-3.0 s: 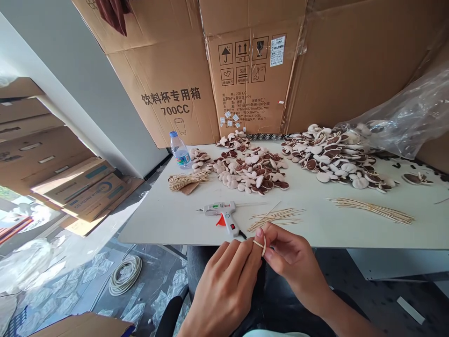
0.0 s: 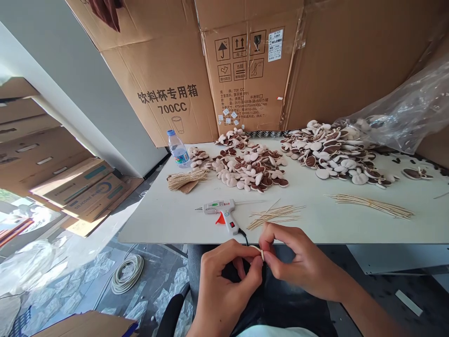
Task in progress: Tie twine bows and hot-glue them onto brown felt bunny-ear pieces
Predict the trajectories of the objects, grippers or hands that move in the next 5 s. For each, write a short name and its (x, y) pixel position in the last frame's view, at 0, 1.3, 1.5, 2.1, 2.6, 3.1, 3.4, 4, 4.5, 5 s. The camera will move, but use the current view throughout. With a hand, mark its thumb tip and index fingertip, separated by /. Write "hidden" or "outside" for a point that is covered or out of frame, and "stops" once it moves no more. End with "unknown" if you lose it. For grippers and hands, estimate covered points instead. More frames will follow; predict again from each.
short beige twine piece: (262, 254) (260, 254) (258, 251) (254, 247) (254, 245) (255, 243) (255, 243) (255, 245) stops
left hand: (256, 257)/(264, 264) (264, 254)/(261, 261) (257, 249)/(257, 257) (252, 246)/(254, 251) (255, 243)/(254, 248) (255, 242)/(255, 247) (255, 240)/(254, 246) (257, 242)/(254, 248) (255, 244)/(255, 245) (253, 246)/(251, 249)
right hand: (264, 258)/(270, 260) (262, 259)/(268, 261) (263, 256)/(269, 258) (254, 246)/(252, 247) (255, 240)/(252, 245) (255, 236)/(254, 245) (256, 238)/(256, 246) (257, 243)/(258, 248) stops

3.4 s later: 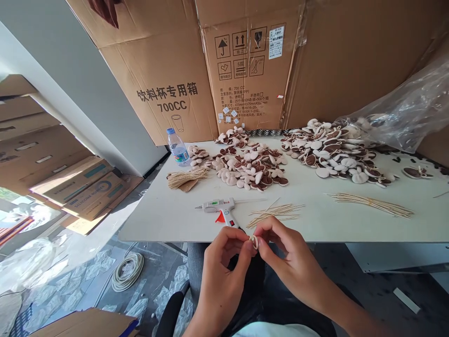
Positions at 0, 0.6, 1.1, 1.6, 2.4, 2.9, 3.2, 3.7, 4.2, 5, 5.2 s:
left hand: (255, 239)/(254, 245) (257, 240)/(254, 247) (255, 243)/(255, 244) (253, 245)/(250, 248) (249, 247)/(250, 251) (246, 246)/(252, 244) (246, 246)/(251, 248) (247, 245)/(248, 247) (241, 247)/(248, 253) (241, 245)/(250, 248) (238, 243)/(246, 248)
right hand: (256, 237)/(256, 245) (257, 241)/(258, 247) (257, 245)/(256, 246) (258, 243)/(258, 247) (257, 245)/(260, 249) (257, 244)/(253, 248) (256, 245)/(253, 247) (256, 243)/(257, 247) (256, 248)/(257, 251) (252, 247)/(257, 250) (250, 247)/(255, 253)

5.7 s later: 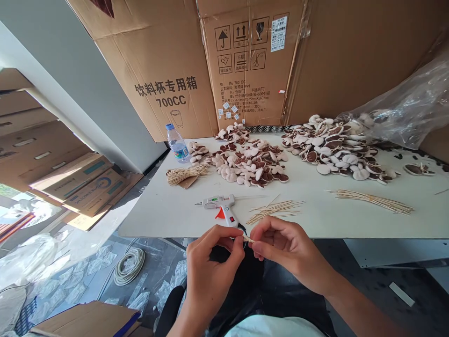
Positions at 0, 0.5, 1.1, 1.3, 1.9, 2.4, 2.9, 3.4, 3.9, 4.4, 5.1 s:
left hand: (238, 237)/(244, 239) (244, 235)/(247, 233) (254, 241)/(255, 246) (257, 242)/(255, 248) (257, 242)/(255, 246) (249, 237)/(251, 237) (246, 236)/(249, 236) (246, 237)/(249, 238) (242, 238)/(249, 236) (252, 243)/(257, 240) (246, 243)/(250, 244)
right hand: (252, 245)/(255, 247) (258, 233)/(256, 227) (255, 235)/(255, 221) (254, 236)/(254, 223) (255, 239)/(252, 232) (258, 231)/(257, 235) (256, 234)/(255, 232) (256, 233)/(251, 229) (252, 235)/(254, 237) (253, 239)/(252, 238) (255, 237)/(257, 238)

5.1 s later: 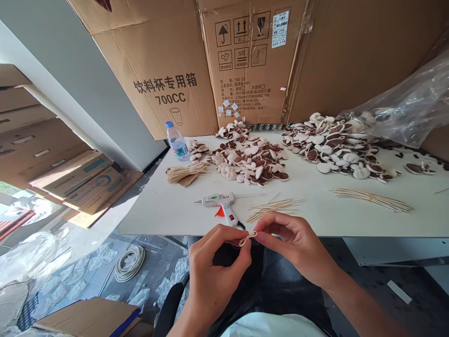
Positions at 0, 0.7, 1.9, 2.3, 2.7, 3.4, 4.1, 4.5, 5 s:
short beige twine piece: (248, 237) (251, 236) (249, 236) (249, 235) (249, 235) (248, 238) (249, 238) (254, 240) (256, 241)
left hand: (245, 241)/(249, 242) (248, 241)/(256, 239) (242, 237)/(248, 241) (244, 235)/(247, 237) (246, 238)/(249, 238) (241, 240)/(248, 241) (242, 240)/(248, 243) (246, 240)/(252, 242) (251, 244)/(258, 245)
right hand: (254, 236)/(256, 236) (253, 238)/(250, 230) (255, 238)/(251, 242) (256, 235)/(258, 231) (254, 234)/(259, 233) (252, 241)/(260, 254) (250, 244)/(257, 251) (255, 228)/(255, 237) (253, 231)/(255, 239)

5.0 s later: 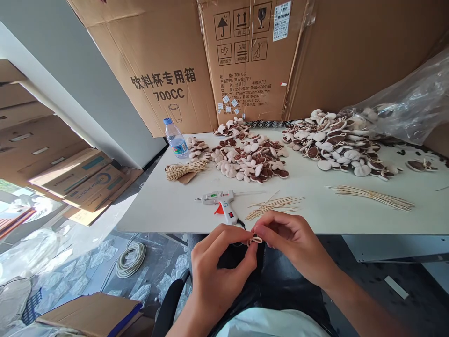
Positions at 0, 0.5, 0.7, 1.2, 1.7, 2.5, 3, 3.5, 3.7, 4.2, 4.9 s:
short beige twine piece: (255, 239) (253, 241) (254, 238) (250, 233) (252, 233) (247, 230) (249, 233) (251, 238) (250, 242) (263, 274) (275, 304)
left hand: (250, 242)/(257, 243) (246, 242)/(252, 247) (246, 239)/(252, 244) (246, 237)/(253, 236) (246, 237)/(255, 238) (239, 233)/(243, 233) (250, 234)/(253, 233) (250, 239)/(251, 256) (255, 245)/(248, 279) (261, 270)/(242, 309) (265, 293)/(243, 328)
right hand: (252, 229)/(254, 237) (253, 230)/(257, 239) (256, 226)/(252, 227) (252, 234)/(248, 230) (250, 235)/(249, 236) (254, 234)/(262, 220) (251, 236)/(254, 243) (250, 245)/(264, 263) (252, 255)/(267, 271) (264, 288)/(292, 297) (297, 329)/(313, 311)

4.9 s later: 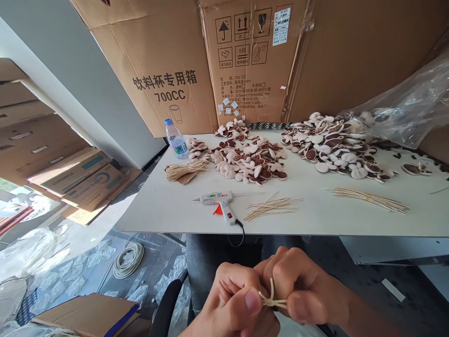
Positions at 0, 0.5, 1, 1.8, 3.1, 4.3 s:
short beige twine piece: (270, 301) (264, 271) (255, 261) (261, 300) (252, 240) (264, 258)
left hand: (261, 289)/(239, 324) (232, 257)/(252, 291) (253, 259)/(249, 283) (256, 297)/(235, 320) (239, 242)/(248, 243) (246, 261)/(254, 263)
right hand: (290, 324)/(307, 308) (265, 282)/(292, 291) (254, 269)/(277, 278) (269, 306)/(286, 305) (246, 247)/(247, 244) (254, 265)/(261, 265)

